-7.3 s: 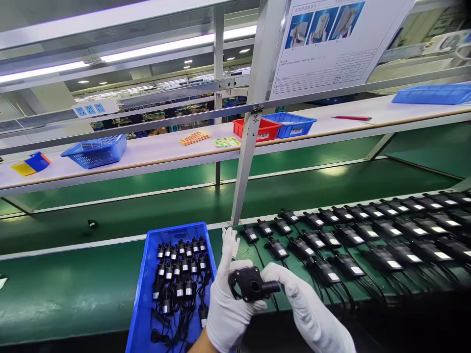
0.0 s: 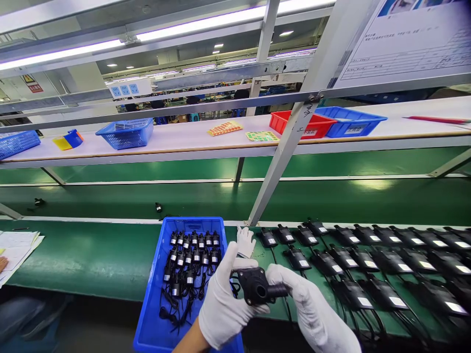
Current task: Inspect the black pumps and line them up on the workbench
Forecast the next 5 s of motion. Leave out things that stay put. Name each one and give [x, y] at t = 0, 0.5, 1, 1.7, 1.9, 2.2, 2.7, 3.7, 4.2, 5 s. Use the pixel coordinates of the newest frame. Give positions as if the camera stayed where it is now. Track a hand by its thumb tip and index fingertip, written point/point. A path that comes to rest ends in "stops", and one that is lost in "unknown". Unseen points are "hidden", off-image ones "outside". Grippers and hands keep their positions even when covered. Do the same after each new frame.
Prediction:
black pump with cable: [255, 285] [254, 284] [255, 284] [252, 282] [251, 281] [251, 279] [261, 249] [230, 187] [228, 190] [225, 196]
left hand: [272, 312]/[235, 244] [272, 311]/[227, 240] [272, 306]/[232, 241] [271, 306]/[231, 241] [271, 305]/[231, 240] [271, 301]/[232, 240] [175, 239]/[165, 230] [160, 253]/[156, 252] [160, 254]/[155, 253] [240, 210]/[237, 206]
right hand: [295, 288]/[269, 290] [294, 287]/[274, 301] [292, 286]/[273, 297] [287, 282]/[271, 299] [284, 280]/[272, 300] [270, 275]/[270, 296] [285, 252]/[265, 265] [236, 181]/[242, 195] [228, 184]/[231, 185] [257, 201]/[249, 208]

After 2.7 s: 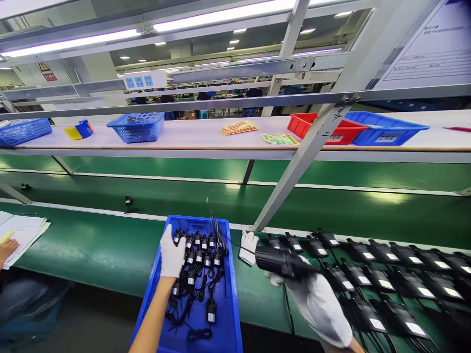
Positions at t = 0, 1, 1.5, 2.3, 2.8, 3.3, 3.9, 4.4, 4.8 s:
black pump with cable: [278, 262] [247, 201] [204, 202] [154, 204] stops
small round green sticker: hidden hidden hidden [245, 219] hidden hidden [264, 226] [242, 212] [236, 215]
left hand: [180, 238]/[169, 228] [162, 249]/[158, 248] [162, 251]/[157, 249] [252, 215]/[248, 210] [276, 236]/[283, 240] [333, 265]/[306, 223] [296, 256]/[316, 269] [303, 234]/[301, 241] [281, 235]/[283, 226]
right hand: [305, 267]/[279, 278] [248, 183]/[252, 198] [236, 185]/[239, 186] [272, 207]/[261, 213] [327, 249]/[300, 249] [355, 250]/[339, 249] [327, 246]/[316, 242] [325, 177]/[319, 181] [316, 159]/[311, 164]

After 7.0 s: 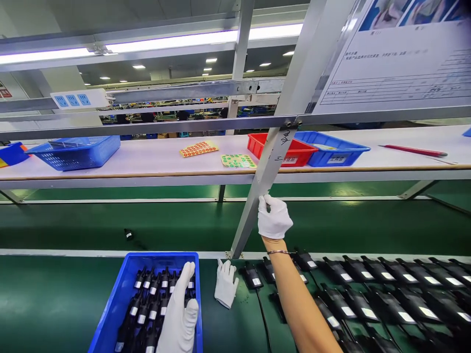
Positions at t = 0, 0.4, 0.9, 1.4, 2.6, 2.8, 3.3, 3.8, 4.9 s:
black pump with cable: hidden hidden outside outside outside outside outside [186, 250] [148, 256]
left hand: [188, 297]/[188, 267] [219, 296]/[190, 248] [207, 339]/[207, 292] [108, 347]/[122, 327] outside outside outside [114, 315]/[106, 298] [115, 315]/[114, 304]
right hand: [262, 197]/[263, 198] [251, 240]/[250, 235] outside outside outside outside outside [196, 245]/[195, 258] [165, 261]/[169, 266]

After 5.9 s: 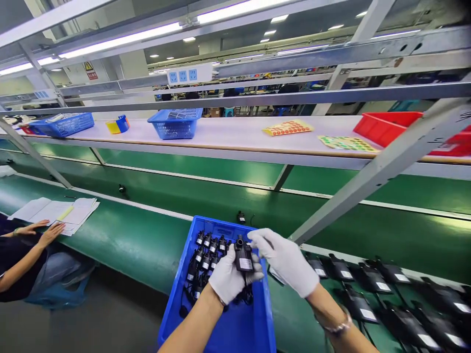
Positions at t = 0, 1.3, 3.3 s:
black pump with cable: [244, 257] [289, 294] hidden
left hand: [233, 242]/[253, 249] [329, 329]/[270, 249] [198, 256]/[188, 241]
right hand: [252, 236]/[249, 243] [342, 301]/[330, 333] unknown

